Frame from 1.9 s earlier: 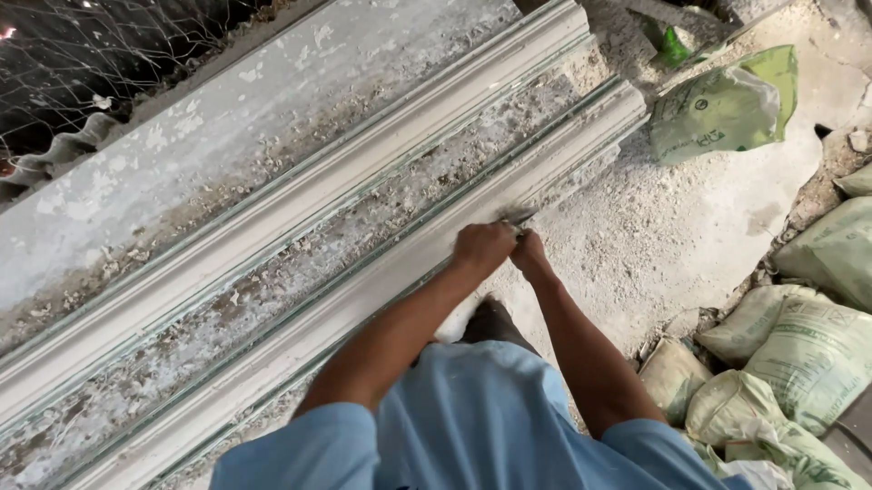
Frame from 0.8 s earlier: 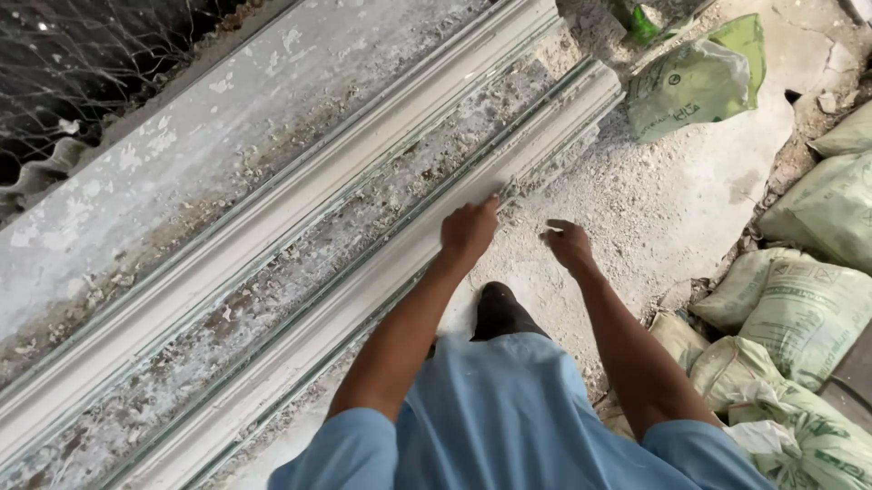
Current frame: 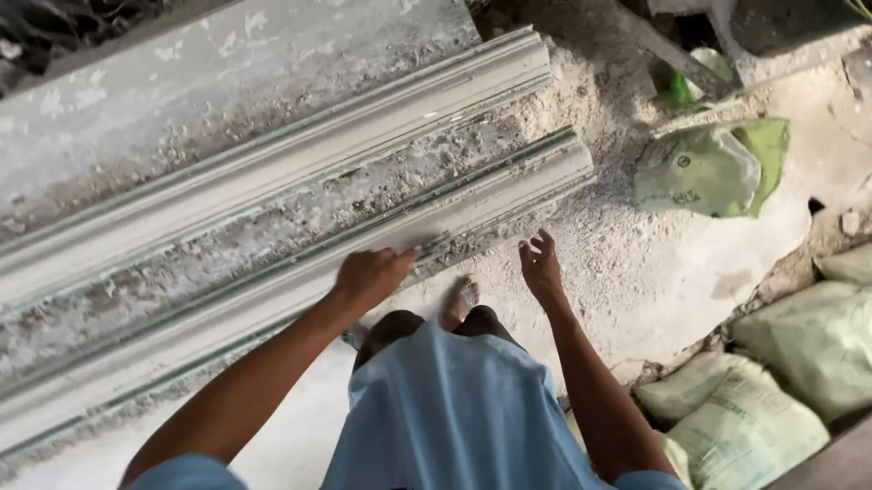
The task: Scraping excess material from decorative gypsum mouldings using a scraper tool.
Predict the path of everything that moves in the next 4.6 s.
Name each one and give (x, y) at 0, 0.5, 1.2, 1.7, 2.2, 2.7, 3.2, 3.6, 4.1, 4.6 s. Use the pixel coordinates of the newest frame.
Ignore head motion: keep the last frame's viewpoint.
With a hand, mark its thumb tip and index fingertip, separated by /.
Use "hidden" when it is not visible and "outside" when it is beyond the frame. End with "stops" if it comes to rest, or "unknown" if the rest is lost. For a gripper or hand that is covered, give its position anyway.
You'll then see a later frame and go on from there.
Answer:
metal scraper with purple handle: (426, 249) (437, 257) (437, 257) (427, 266) (419, 272) (405, 357) (365, 436) (401, 390) (442, 360) (434, 325)
left hand: (405, 272)/(413, 254) (416, 275)/(425, 259) (423, 277)/(428, 262) (412, 291)/(417, 273) (408, 299)/(408, 281) (404, 386)/(395, 369) (372, 463)/(363, 445) (412, 412)/(395, 401) (461, 370)/(455, 367) (440, 328)/(451, 328)
right hand: (523, 244)/(542, 232) (516, 233)/(553, 211) (532, 226)/(538, 226) (524, 257)/(520, 262) (465, 300)/(461, 291) (431, 283)/(424, 273) (425, 251)/(422, 249) (444, 250)/(450, 248) (578, 278)/(573, 264) (583, 261)/(574, 253)

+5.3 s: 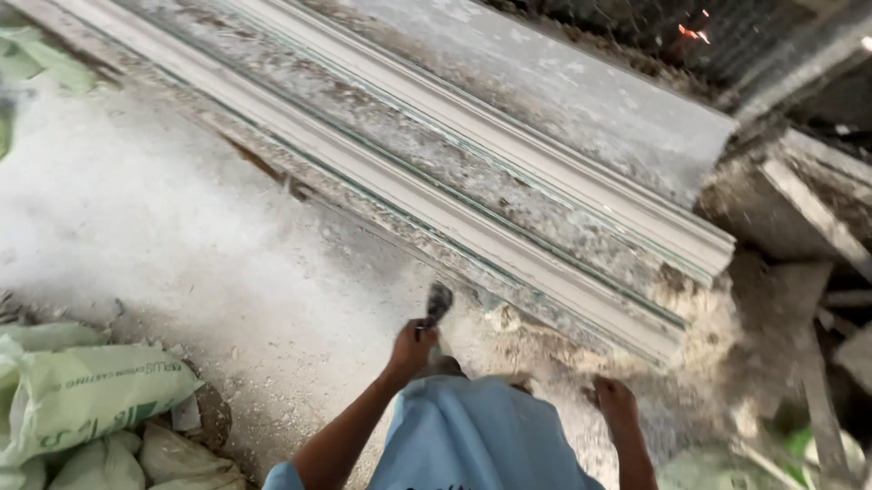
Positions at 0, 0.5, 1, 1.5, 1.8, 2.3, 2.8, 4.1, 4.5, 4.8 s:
metal scraper with purple handle: (435, 308) (473, 271) (468, 275) (479, 281) (483, 283) (490, 289) (510, 295) (531, 311) (542, 316) (527, 315)
left hand: (431, 326)/(429, 322) (449, 277)/(454, 263) (454, 282)/(446, 276) (465, 295)/(456, 294) (470, 294)/(458, 298) (480, 308)/(473, 306) (489, 307)/(490, 290) (517, 303)/(518, 305) (512, 307)/(523, 310) (488, 306)/(519, 305)
right hand: (596, 378)/(591, 379) (581, 373)/(584, 368) (597, 393)/(602, 384) (591, 373)/(598, 365) (593, 365)/(610, 364) (580, 348)/(582, 350) (580, 341)/(578, 352) (570, 358)/(584, 362) stops

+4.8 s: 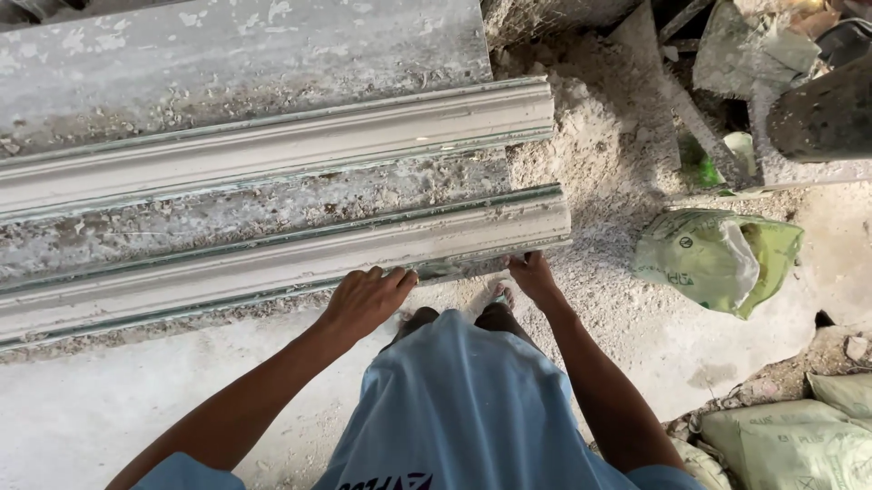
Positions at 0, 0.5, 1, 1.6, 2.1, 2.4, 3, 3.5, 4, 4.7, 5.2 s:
metal scraper with purple handle: (422, 274) (475, 274) (431, 266) (439, 274) (476, 262) (451, 268) (487, 285) (538, 261) (538, 262) (585, 257) (509, 213)
left hand: (384, 295)/(409, 272) (439, 298)/(436, 312) (406, 283)/(416, 267) (411, 288)/(424, 273) (461, 277)/(463, 276) (432, 283)/(435, 279) (453, 285)/(460, 274) (511, 271)/(507, 270) (510, 274)/(508, 264) (544, 251)/(553, 242) (482, 239)/(473, 226)
right hand: (507, 258)/(518, 251) (499, 264)/(514, 256) (506, 262)/(515, 257) (558, 256)/(573, 239) (559, 254)/(570, 247) (564, 254)/(565, 252) (607, 248)/(578, 242) (612, 245)/(573, 244) (626, 251)/(579, 247) (613, 248)/(570, 249) (601, 204)/(555, 217)

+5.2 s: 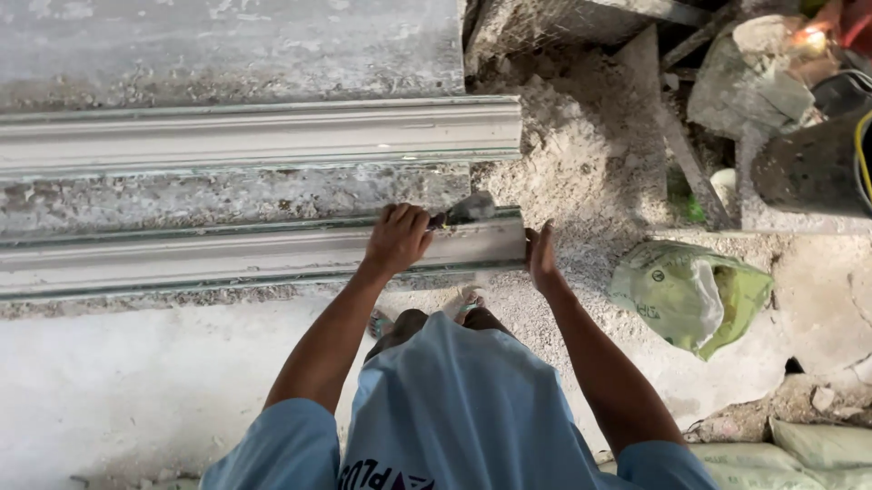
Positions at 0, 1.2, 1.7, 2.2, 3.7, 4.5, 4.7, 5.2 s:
metal scraper with purple handle: (461, 212) (363, 285) (234, 361) (70, 483) outside outside outside outside
left hand: (430, 233)/(423, 217) (367, 313)/(359, 310) (246, 387)/(247, 386) (103, 488)/(113, 484) outside outside outside outside
right hand: (554, 222)/(512, 227) (549, 217)/(547, 209) (342, 281)/(348, 302) (139, 400)/(162, 390) outside outside outside outside

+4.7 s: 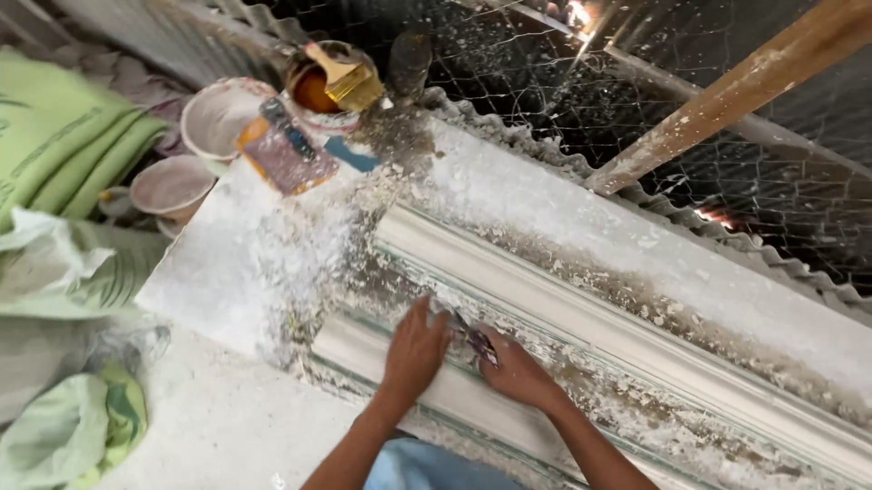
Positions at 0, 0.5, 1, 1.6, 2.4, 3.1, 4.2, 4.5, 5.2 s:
metal scraper with purple handle: (471, 336) (462, 238) (457, 227) (450, 227) (486, 226) (478, 209) (447, 209) (423, 191) (437, 199)
left hand: (448, 337)/(447, 314) (434, 236)/(441, 217) (434, 231)/(436, 221) (427, 229)/(430, 218) (436, 235)/(432, 207) (437, 226)/(423, 200) (439, 234)/(438, 221) (407, 188)/(403, 183) (421, 199)/(429, 194)
right hand: (484, 366)/(475, 332) (464, 253)/(465, 233) (461, 239)/(458, 225) (453, 232)/(448, 223) (496, 237)/(495, 228) (496, 218)/(487, 220) (461, 275)/(459, 260) (592, 357)/(618, 350) (582, 366)/(613, 355)

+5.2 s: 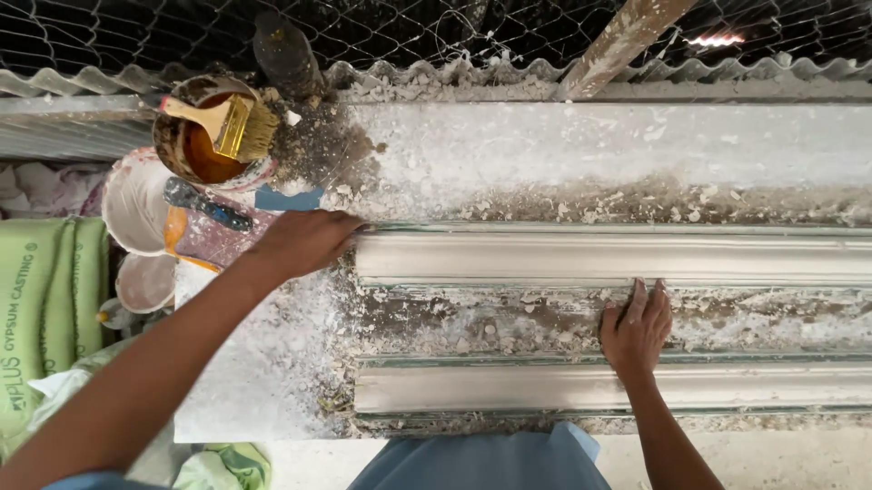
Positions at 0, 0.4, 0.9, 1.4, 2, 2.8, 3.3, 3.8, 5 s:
metal scraper with purple handle: (371, 227) (374, 232) (363, 228) (396, 226) (425, 226) (453, 231) (467, 230) (478, 213) (404, 224)
left hand: (352, 240)/(360, 225) (325, 239)/(354, 225) (319, 230)/(348, 216) (348, 234)/(376, 222) (389, 235)/(404, 221) (413, 236)/(430, 222) (433, 233)/(445, 224) (462, 221)/(457, 211) (357, 228)/(382, 212)
right hand: (613, 305)/(642, 279) (610, 307)/(642, 279) (610, 305)/(642, 277) (609, 303)/(641, 277) (611, 304)/(642, 277) (609, 305)/(639, 278) (605, 302)/(638, 276) (603, 301)/(635, 274) (646, 298)/(666, 267)

